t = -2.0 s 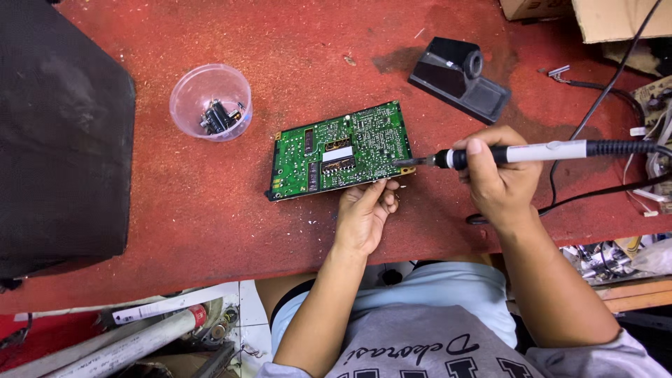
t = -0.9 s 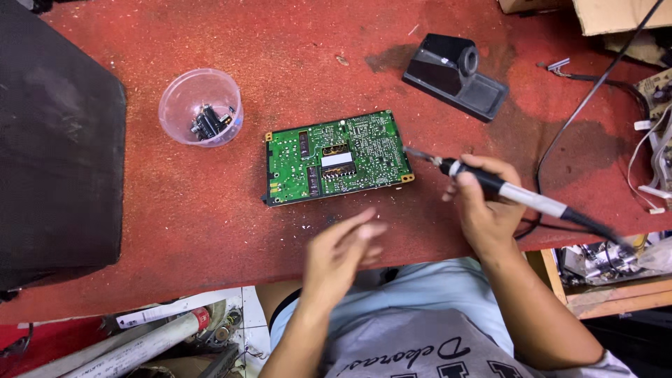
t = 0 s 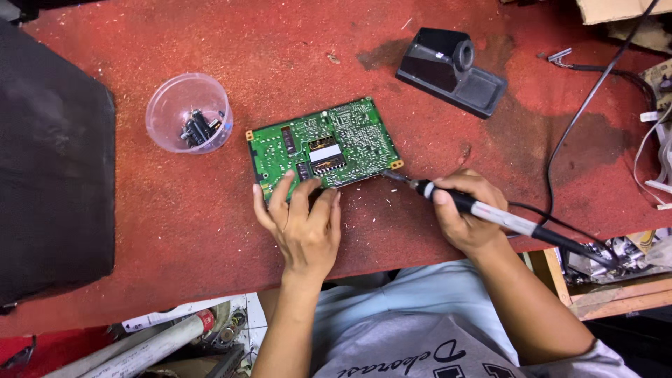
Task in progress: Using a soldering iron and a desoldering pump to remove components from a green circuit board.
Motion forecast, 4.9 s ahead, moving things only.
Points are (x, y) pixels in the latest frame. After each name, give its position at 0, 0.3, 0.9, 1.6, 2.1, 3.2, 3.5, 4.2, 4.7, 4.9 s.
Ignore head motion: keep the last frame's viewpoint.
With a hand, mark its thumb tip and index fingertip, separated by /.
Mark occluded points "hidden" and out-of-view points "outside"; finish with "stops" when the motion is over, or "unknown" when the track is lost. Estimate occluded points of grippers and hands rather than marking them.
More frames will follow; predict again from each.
green circuit board: (324, 150) (325, 149) (325, 148) (325, 146) (325, 146) (328, 143) (327, 144) (326, 135) (332, 140) (333, 141)
black and white soldering iron: (479, 210) (481, 201) (470, 207) (461, 212) (459, 213) (470, 208) (465, 207) (476, 203) (468, 204) (478, 206)
left hand: (337, 191)/(335, 195) (334, 191)/(335, 191) (334, 189)/(333, 190) (331, 188)/(333, 189) (331, 188)/(332, 188) (339, 178)/(337, 184) (337, 178)/(336, 185) (340, 169)/(335, 174) (339, 176)/(338, 182) (341, 178)/(340, 184)
right hand: (438, 190)/(440, 183) (439, 181)/(441, 174) (430, 186)/(433, 179) (424, 192)/(426, 186) (422, 193)/(424, 185) (429, 186)/(435, 176) (425, 185)/(430, 178) (442, 181)/(452, 168) (431, 182)/(438, 172) (442, 182)/(447, 175)

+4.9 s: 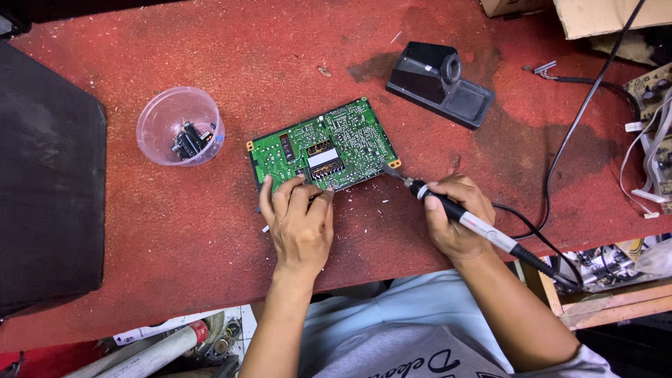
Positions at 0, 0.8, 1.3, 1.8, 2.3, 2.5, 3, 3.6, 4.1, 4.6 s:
green circuit board: (322, 153) (318, 157) (318, 156) (319, 157) (318, 156) (319, 157) (319, 158) (318, 159) (315, 160) (312, 162)
black and white soldering iron: (465, 218) (462, 218) (460, 217) (461, 219) (455, 221) (465, 220) (463, 220) (458, 220) (466, 200) (468, 130)
left hand: (330, 191)/(329, 197) (337, 211)/(345, 197) (331, 188)/(343, 192) (330, 188)/(344, 193) (332, 189)/(348, 189) (331, 190)/(347, 191) (332, 190)/(345, 194) (335, 190)/(350, 190) stops
right hand: (429, 195)/(434, 188) (425, 198)/(427, 189) (422, 196)/(424, 190) (423, 198)/(425, 192) (417, 197)/(421, 193) (426, 196)/(428, 192) (424, 197)/(425, 192) (420, 196)/(422, 194) (425, 180)/(425, 181) (431, 121)/(428, 138)

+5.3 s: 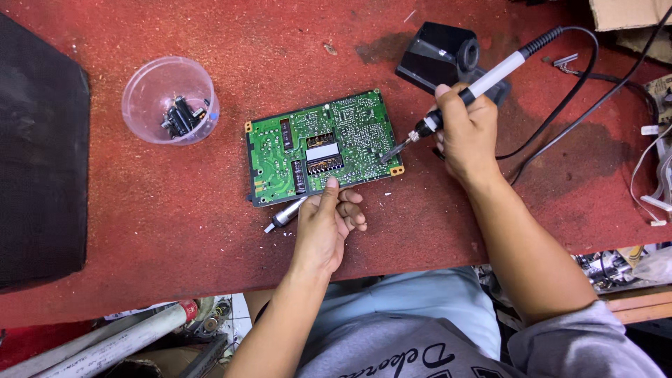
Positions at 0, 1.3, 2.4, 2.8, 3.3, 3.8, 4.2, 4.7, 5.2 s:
black and white soldering iron: (474, 90) (467, 96) (487, 151) (488, 154) (487, 154) (489, 154) (493, 151) (481, 179) (429, 183)
blue and silver desoldering pump: (294, 209) (294, 209) (294, 209) (294, 209) (296, 206) (299, 205) (316, 203) (331, 215) (332, 217)
left hand: (333, 179)/(357, 196) (333, 180)/(353, 199) (303, 215)/(285, 204) (300, 209)/(278, 200) (297, 208)/(282, 202) (304, 211)/(292, 208) (316, 220)/(297, 219) (315, 233)/(308, 199) (322, 235)/(314, 202)
right hand: (442, 89)/(436, 111) (439, 89)/(430, 111) (451, 138)/(443, 149) (452, 139)/(445, 149) (452, 140)/(445, 149) (453, 140)/(445, 150) (458, 136)/(448, 145) (440, 174)/(432, 148) (383, 176)/(399, 145)

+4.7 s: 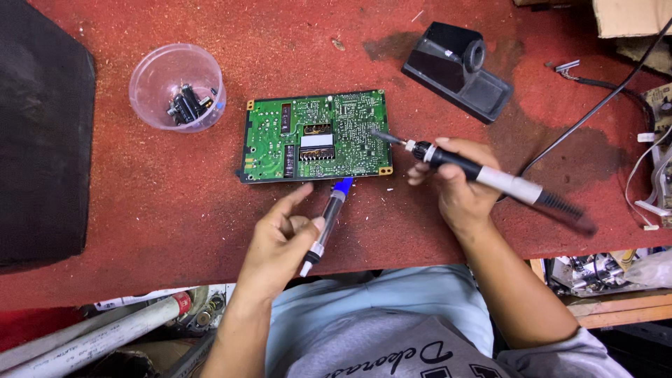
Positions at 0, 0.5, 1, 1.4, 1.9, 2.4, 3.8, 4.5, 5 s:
black and white soldering iron: (482, 174) (431, 178) (450, 168) (496, 121) (481, 126) (472, 127) (469, 132) stops
blue and silver desoldering pump: (335, 205) (336, 206) (288, 261) (197, 150) (276, 70) (262, 114) (262, 126) (282, 130) (293, 131)
left hand: (317, 225)/(310, 192) (324, 227)/(316, 195) (316, 305)/(314, 295) (199, 151)/(221, 126) (272, 76)/(276, 49) (199, 112)/(276, 131) (189, 118)/(273, 144) (244, 118)/(273, 73) (255, 117)/(286, 77)
right hand: (443, 168)/(435, 144) (386, 171)/(403, 140) (408, 156)/(426, 127) (471, 109)/(443, 123) (448, 115)/(430, 128) (444, 115)/(430, 128) (440, 120)/(427, 134) stops

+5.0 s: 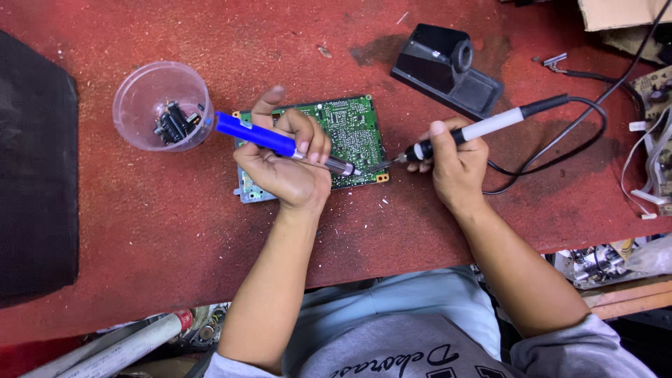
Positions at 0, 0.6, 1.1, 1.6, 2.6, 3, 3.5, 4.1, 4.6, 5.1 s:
black and white soldering iron: (466, 133) (505, 134) (464, 140) (470, 135) (481, 139) (469, 138) (503, 136) (514, 138) (508, 139) (465, 146)
blue and silver desoldering pump: (288, 147) (330, 143) (285, 145) (277, 141) (328, 142) (286, 141) (335, 142) (368, 151) (430, 202) (259, 135)
left hand: (248, 132)/(277, 89) (307, 125)/(345, 91) (209, 165)/(279, 70) (202, 156)/(276, 69) (305, 132)/(347, 90) (250, 136)/(289, 97) (314, 131)/(361, 106) (359, 146)/(401, 122) (424, 198)/(455, 172) (184, 133)/(245, 87)
right hand: (435, 124)/(423, 138) (475, 117)/(457, 130) (432, 130)/(428, 140) (440, 124)/(431, 139) (450, 126)/(438, 136) (436, 128)/(426, 138) (472, 118)/(455, 129) (485, 119)/(467, 128) (481, 122)/(469, 129) (426, 135)/(420, 143)

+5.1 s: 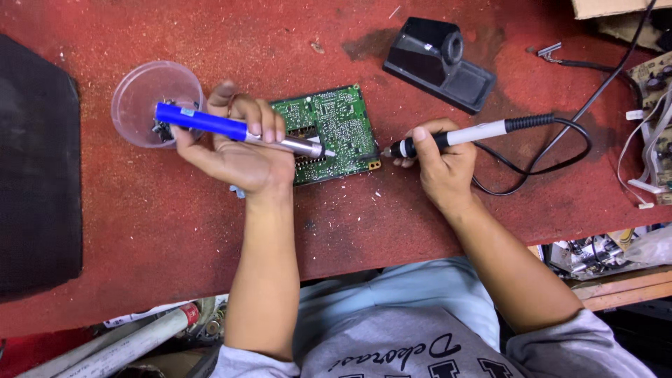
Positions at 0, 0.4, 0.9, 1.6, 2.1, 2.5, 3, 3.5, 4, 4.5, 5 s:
black and white soldering iron: (452, 138) (452, 136) (448, 136) (452, 135) (451, 134) (449, 135) (451, 135) (454, 134) (456, 132) (456, 132) (455, 100)
blue and silver desoldering pump: (245, 131) (254, 132) (258, 135) (264, 136) (263, 136) (261, 136) (261, 137) (262, 137) (239, 129) (237, 128) (288, 159)
left hand: (172, 131)/(230, 85) (185, 130)/(250, 92) (187, 131)/(258, 96) (191, 132)/(273, 88) (191, 131)/(273, 91) (188, 132)/(270, 94) (188, 133)/(270, 96) (189, 134)/(269, 97) (161, 123)/(247, 88) (220, 84)/(253, 83) (338, 196)/(309, 109)
right hand: (413, 128)/(407, 137) (417, 128)/(411, 136) (412, 129)/(407, 138) (417, 126)/(409, 135) (419, 124)/(410, 135) (413, 126)/(407, 136) (415, 125)/(407, 135) (418, 125)/(410, 135) (423, 122)/(417, 137) (423, 121)/(416, 135) (406, 98)/(419, 108)

